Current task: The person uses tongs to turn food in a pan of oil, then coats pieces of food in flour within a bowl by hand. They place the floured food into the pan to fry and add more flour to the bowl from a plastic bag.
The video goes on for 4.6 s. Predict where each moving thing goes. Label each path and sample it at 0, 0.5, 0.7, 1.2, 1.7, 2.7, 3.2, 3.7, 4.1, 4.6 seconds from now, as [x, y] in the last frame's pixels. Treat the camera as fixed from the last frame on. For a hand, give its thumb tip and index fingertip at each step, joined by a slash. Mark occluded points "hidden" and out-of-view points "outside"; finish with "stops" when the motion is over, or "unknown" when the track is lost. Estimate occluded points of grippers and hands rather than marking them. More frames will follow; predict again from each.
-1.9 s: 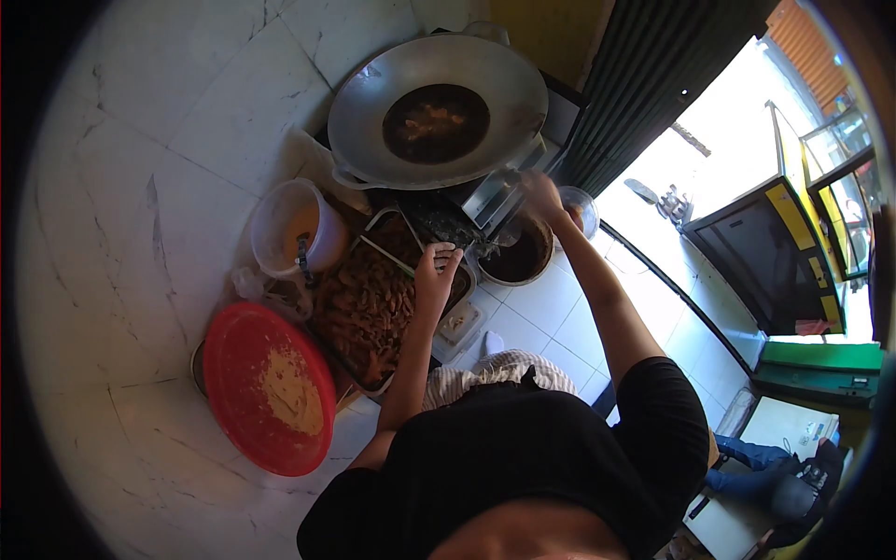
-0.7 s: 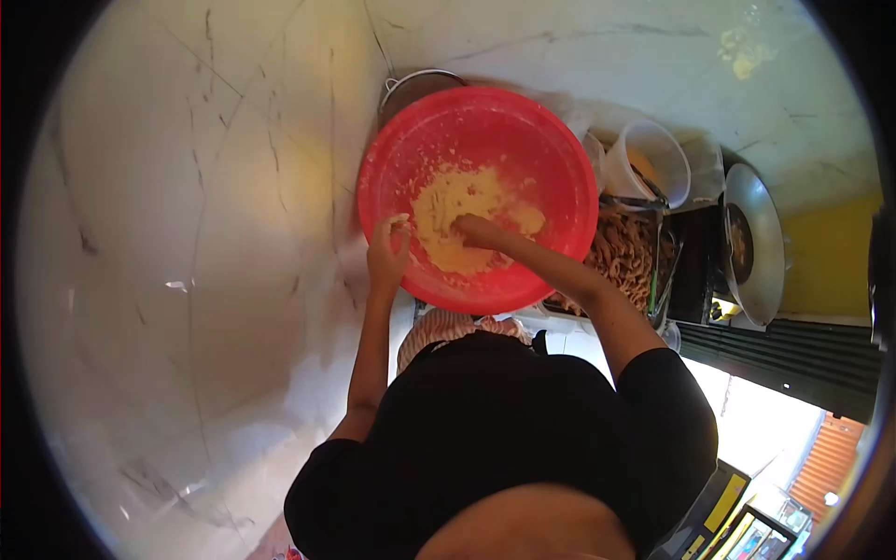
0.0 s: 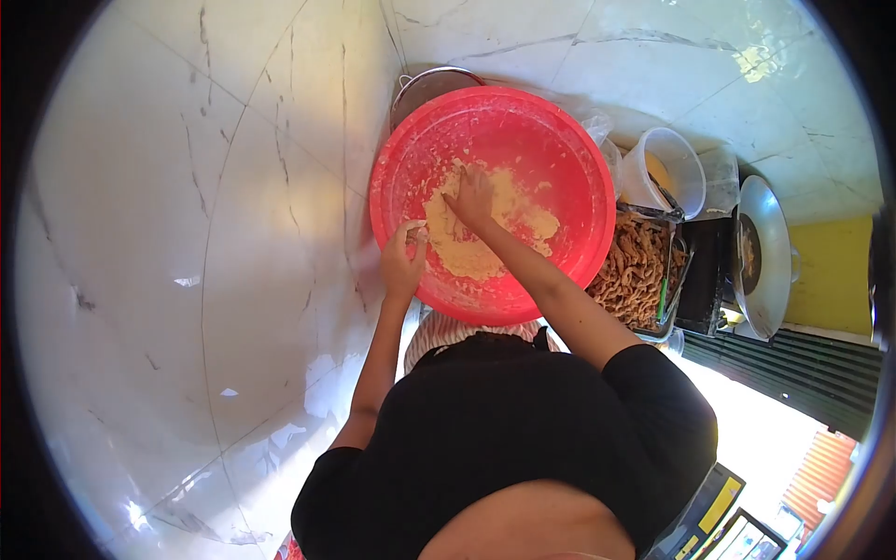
flour-coated food piece: [475, 243] [479, 253] [480, 257] [457, 232] [444, 253] [452, 228] [470, 250] [457, 243] [513, 234] hidden
left hand: [423, 232]/[420, 223] [424, 234]/[419, 227] [425, 234]/[419, 228] [424, 234]/[420, 233] [424, 235]/[420, 234] [423, 238]/[419, 236] [421, 239]/[418, 237] [422, 239]/[421, 240] [426, 234]/[430, 232] [561, 254]/[556, 249]
right hand: [448, 196]/[465, 168] [473, 239]/[459, 217] [478, 281]/[473, 251] [462, 243]/[467, 231] [442, 268]/[442, 238] [450, 243]/[446, 216] [465, 266]/[464, 258] [450, 258]/[448, 240] [498, 248]/[503, 231] [659, 297]/[666, 288]

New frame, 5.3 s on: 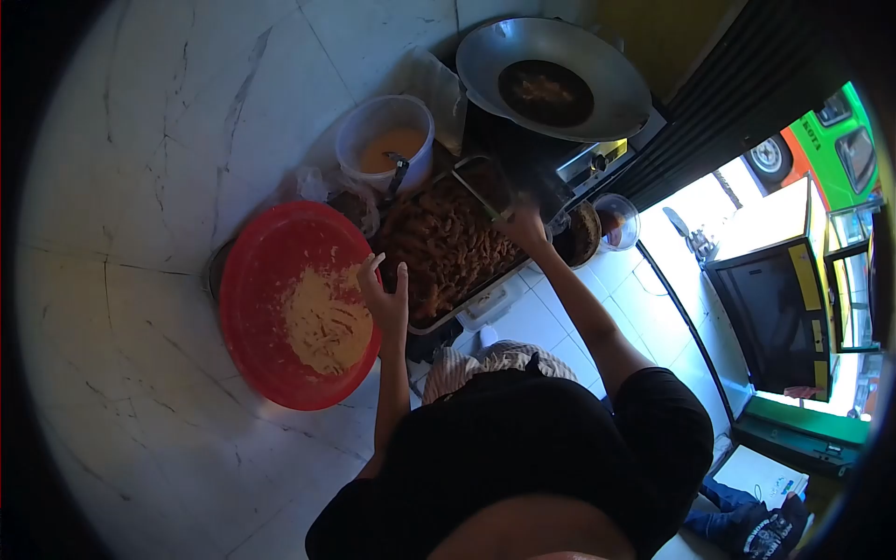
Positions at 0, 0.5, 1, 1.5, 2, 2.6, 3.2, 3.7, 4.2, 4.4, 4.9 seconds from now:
metal tongs with green grips: [487, 189] [488, 193] [533, 259] [704, 293] [767, 210] [640, 82] [630, 74] [641, 73] [617, 73] [644, 86] [655, 79]
battered chicken piece: [533, 90] [533, 90] [533, 90] [533, 90] [533, 90] [533, 90] [535, 94] [550, 98] [519, 95] [538, 113] [559, 95]
battered chicken piece: [554, 92] [554, 92] [554, 92] [554, 92] [554, 92] [554, 92] [583, 71] [630, 61] [698, 61] stops
left hand: [403, 266]/[382, 256] [406, 269]/[392, 261] [405, 271]/[397, 264] [571, 312]/[567, 307] [535, 358]/[524, 360] [566, 240]/[554, 237] [565, 205]/[541, 205] [573, 198]/[544, 200] stops
right hand: [496, 222]/[513, 208] [493, 223]/[511, 209] [538, 290]/[556, 249] [673, 327]/[696, 299] [751, 249]/[764, 218] [630, 102]/[606, 68] [619, 91]/[592, 68] [634, 89]/[604, 67] [607, 90]/[578, 65] [630, 98]/[598, 75] [649, 91]/[624, 70]

